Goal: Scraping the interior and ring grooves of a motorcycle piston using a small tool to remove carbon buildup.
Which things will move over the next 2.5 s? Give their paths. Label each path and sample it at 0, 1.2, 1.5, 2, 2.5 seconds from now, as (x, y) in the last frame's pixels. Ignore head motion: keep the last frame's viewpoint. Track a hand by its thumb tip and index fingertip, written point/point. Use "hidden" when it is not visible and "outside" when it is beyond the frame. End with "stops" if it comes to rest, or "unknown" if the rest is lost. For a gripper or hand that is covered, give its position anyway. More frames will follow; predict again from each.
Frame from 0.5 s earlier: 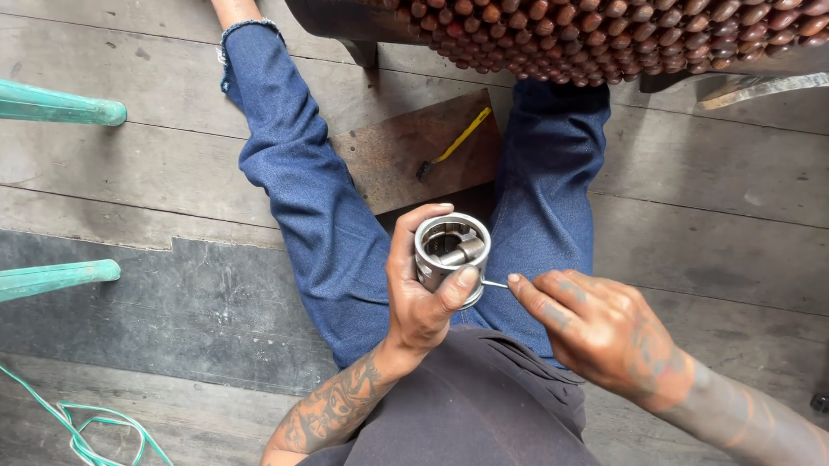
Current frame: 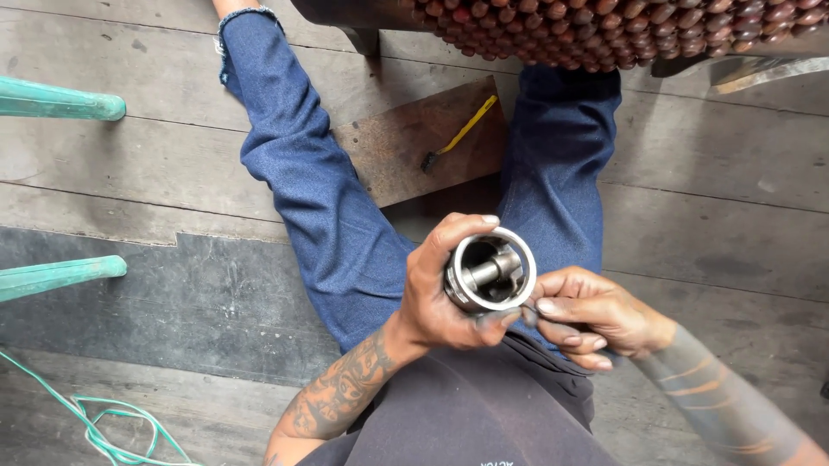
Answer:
silver metal piston: (490, 272) (465, 251) (471, 240) (484, 259) (501, 276)
thin scraping tool with blue handle: (567, 330) (592, 291) (597, 298) (520, 306) hidden
left hand: (529, 318)/(501, 226) (454, 242)/(478, 193) (491, 256)/(467, 192) (501, 295)/(489, 210) (534, 318)/(496, 224)
right hand: (557, 300)/(543, 312) (542, 293)/(525, 280) (546, 286)/(524, 269) (533, 319)/(514, 311) (549, 318)/(536, 301)

